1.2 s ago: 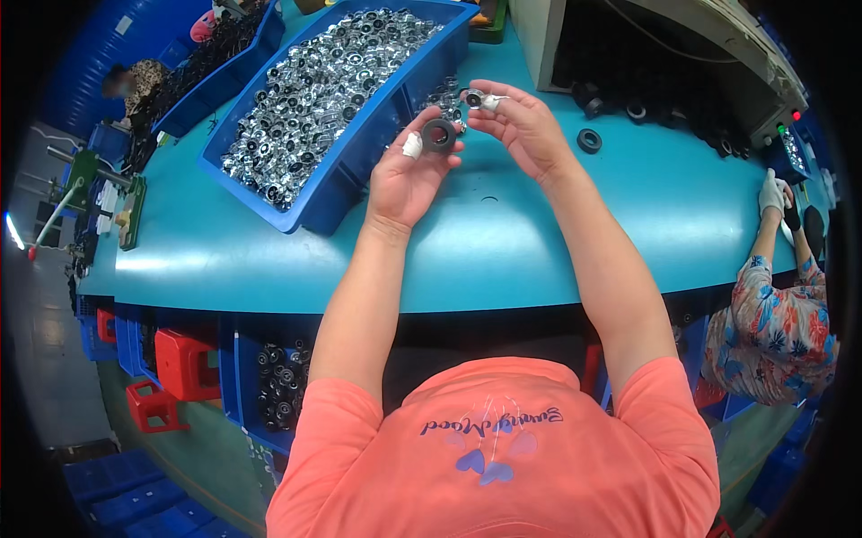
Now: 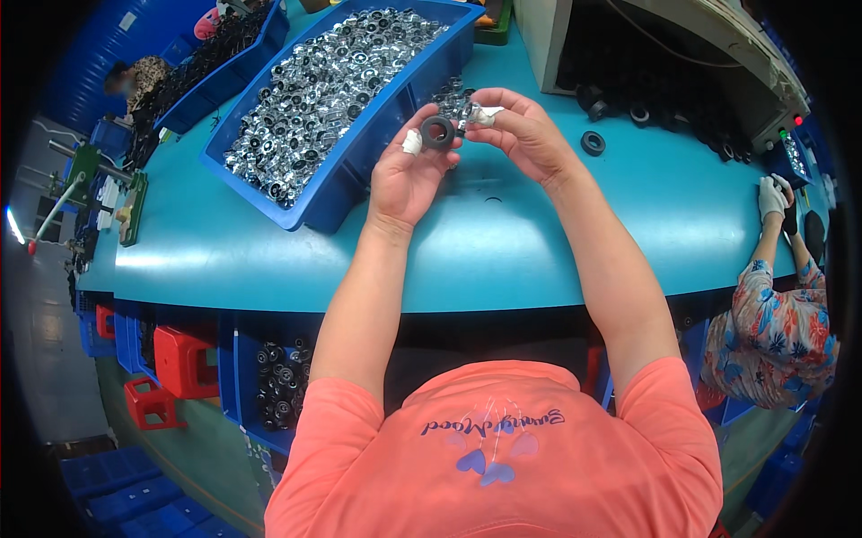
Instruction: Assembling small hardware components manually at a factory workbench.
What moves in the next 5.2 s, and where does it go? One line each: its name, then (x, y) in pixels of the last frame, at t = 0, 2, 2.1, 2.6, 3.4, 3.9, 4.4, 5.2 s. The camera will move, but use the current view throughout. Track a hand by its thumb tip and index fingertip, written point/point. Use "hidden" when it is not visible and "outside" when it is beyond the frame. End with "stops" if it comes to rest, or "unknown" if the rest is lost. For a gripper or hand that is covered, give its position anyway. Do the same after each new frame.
chrome wheel hub: (470, 113) (443, 138) (443, 140) (435, 138) (431, 140) (435, 135) stops
left hand: (409, 131)/(432, 109) (431, 132)/(440, 116) (433, 133)/(442, 118) (438, 136)/(439, 122) (430, 136)/(434, 122) (440, 135)/(443, 120) (457, 148)/(435, 108) (410, 125)/(457, 141)
right hand: (483, 113)/(468, 98) (452, 143)/(451, 125) (452, 142)/(451, 128) (452, 137)/(443, 128) (448, 142)/(442, 131) (454, 133)/(444, 128) (458, 127)/(448, 128) (443, 154)/(432, 133)

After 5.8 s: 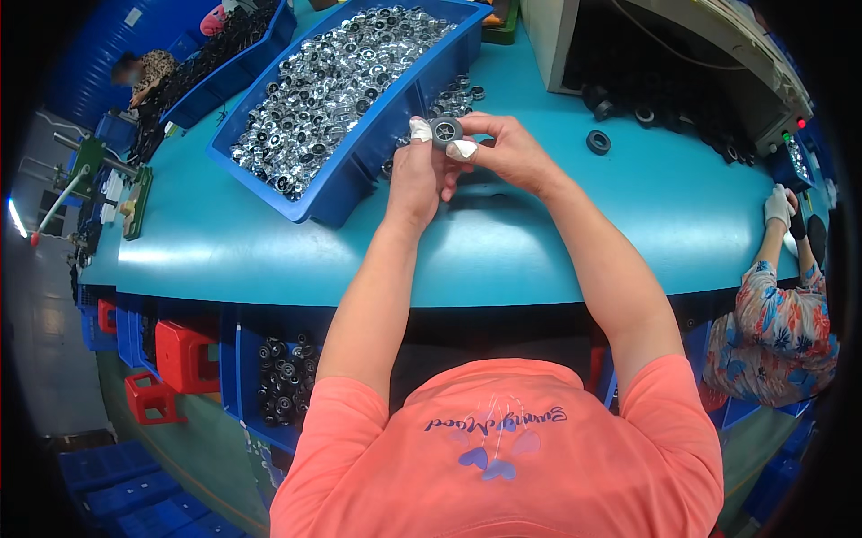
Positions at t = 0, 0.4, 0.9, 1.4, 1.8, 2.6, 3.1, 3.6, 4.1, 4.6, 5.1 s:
black rubber tire: (598, 143) (598, 143) (598, 143) (532, 143) (447, 163) (440, 156) (438, 157) stops
chrome wheel hub: hidden hidden hidden hidden hidden (475, 145) (471, 139) (466, 146) (466, 144) (461, 148) (460, 155)
left hand: (414, 121)/(465, 147) (419, 120)/(452, 145) (277, 360)/(274, 364) (439, 194)/(442, 172) (418, 146)/(456, 129) (406, 148)/(436, 134) (404, 149)/(437, 147) (400, 149)/(433, 149) (402, 150)/(427, 148) (405, 153)/(422, 147) (402, 152)/(419, 146)
right hand: (448, 149)/(437, 130) (450, 156)/(438, 119) (548, 102)/(542, 86) (531, 164)/(533, 110) (488, 133)/(477, 111) (467, 159)/(469, 132) (476, 151)/(457, 125) (474, 162)/(459, 135) (478, 161)/(458, 134) (469, 165)/(457, 136) (460, 174)/(456, 145)

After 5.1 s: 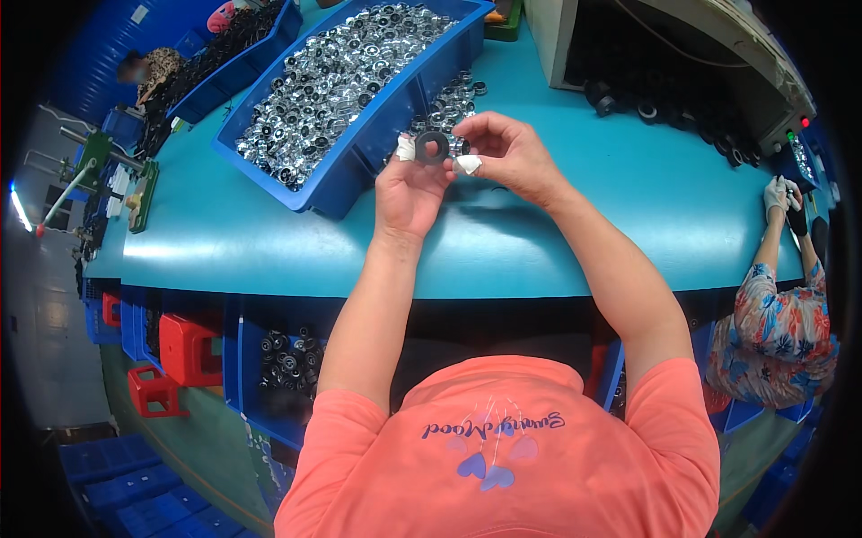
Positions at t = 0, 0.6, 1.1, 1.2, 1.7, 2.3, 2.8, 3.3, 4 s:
chrome wheel hub: (459, 147) (464, 137) (462, 138) (461, 143) (457, 149) (468, 135) (457, 149) (435, 151) (436, 149)
left hand: (402, 144)/(419, 138) (414, 142)/(429, 139) (408, 141)/(428, 139) (408, 140)/(429, 139) (414, 149)/(434, 144) (410, 145)/(435, 139) (429, 142)/(444, 132) (436, 146)/(438, 134) (436, 145)/(444, 130)
right hand: (458, 165)/(455, 136) (464, 157)/(463, 129) (461, 157)/(458, 130) (460, 160)/(459, 139) (461, 154)/(457, 135) (473, 145)/(467, 118) (462, 161)/(455, 137) (458, 169)/(442, 145) (466, 164)/(450, 140)

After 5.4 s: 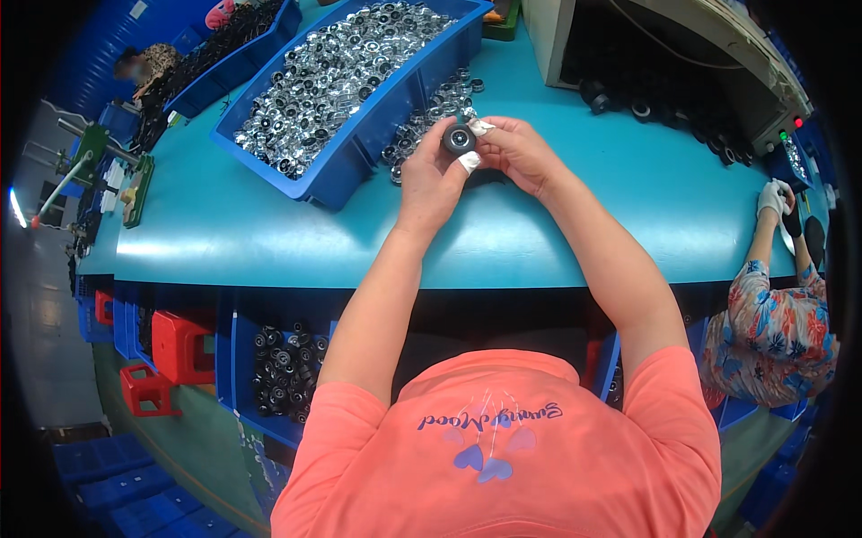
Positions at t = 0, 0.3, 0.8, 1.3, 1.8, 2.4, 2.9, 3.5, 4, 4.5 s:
black rubber tire: hidden hidden (596, 92) (597, 102) (465, 119) (460, 121) (444, 119) (445, 122) (471, 128) hidden
left hand: (474, 158)/(458, 121) (471, 159)/(455, 125) (269, 382)/(252, 359) (482, 182)/(487, 162) (473, 130)/(463, 103) (479, 132)/(459, 103) (421, 111)/(465, 110) (422, 116)/(460, 114) (455, 122)/(484, 131) (497, 155)/(504, 146)
right hand: (474, 127)/(465, 132) (476, 125)/(465, 134) (591, 78)/(597, 67) (592, 118)/(603, 90) (500, 127)/(484, 96) (480, 135)/(476, 117) (484, 110)/(478, 107) (480, 112)/(475, 112) (471, 139)/(469, 121) (611, 77)/(607, 75)

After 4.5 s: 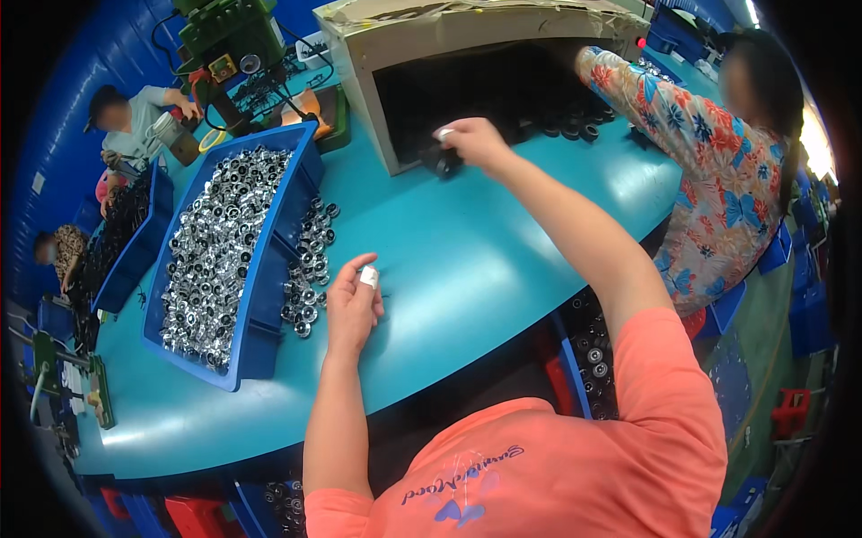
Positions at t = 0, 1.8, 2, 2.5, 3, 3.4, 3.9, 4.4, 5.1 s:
chrome wheel hub: hidden hidden hidden hidden hidden hidden (371, 232) (365, 237) (351, 248)
black rubber tire: hidden hidden hidden hidden (362, 193) (329, 255) (331, 258) (328, 263) (340, 265)
left hand: (370, 273)/(374, 259) (372, 277)/(376, 266) (374, 274)/(378, 262) (377, 272)/(381, 261) (348, 258)/(352, 239) (315, 263)/(326, 239) (309, 268)/(327, 240) (306, 268)/(327, 245) (326, 262)/(348, 259)
right hand: (441, 135)/(438, 134) (401, 125)/(401, 103) (426, 142)/(425, 124) (431, 122)/(429, 106) (374, 200)/(365, 185) (350, 235)/(347, 222) (367, 238)/(352, 223) (365, 247)/(346, 231) (357, 261)/(342, 242)

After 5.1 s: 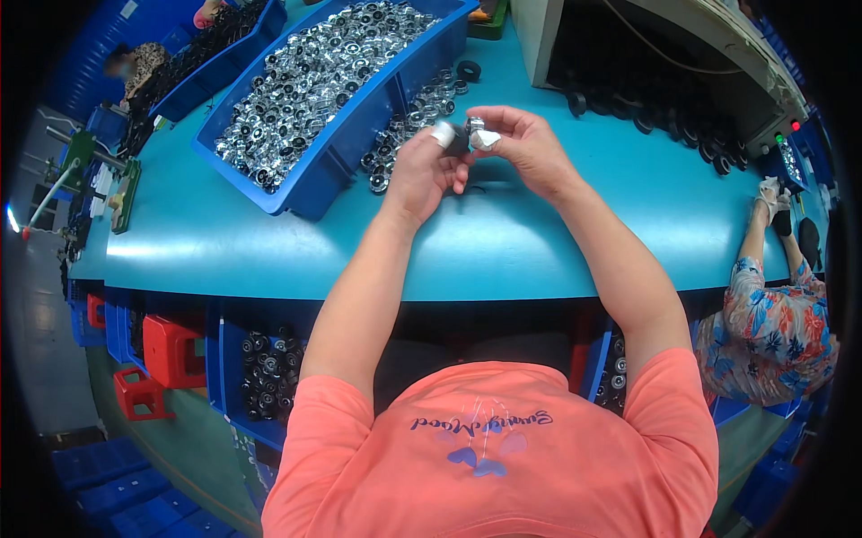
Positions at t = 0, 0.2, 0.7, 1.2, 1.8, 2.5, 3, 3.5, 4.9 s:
chrome wheel hub: (475, 126) (475, 125) (480, 122) (480, 121) (472, 133) (450, 140) (456, 141) (453, 135) hidden
left hand: (441, 127)/(464, 137) (439, 128)/(463, 133) (430, 127)/(461, 121) (436, 131)/(457, 112) (463, 140)/(464, 118) (453, 138)/(454, 125) (454, 138)/(461, 123) (454, 138)/(457, 115) (462, 153)/(457, 118)
right hand: (477, 141)/(467, 118) (477, 139)/(467, 115) (483, 134)/(472, 110) (479, 135)/(471, 110) (475, 146)/(472, 124) (470, 157)/(456, 135) (469, 152)/(461, 131) (472, 143)/(459, 130) (457, 145)/(451, 136)

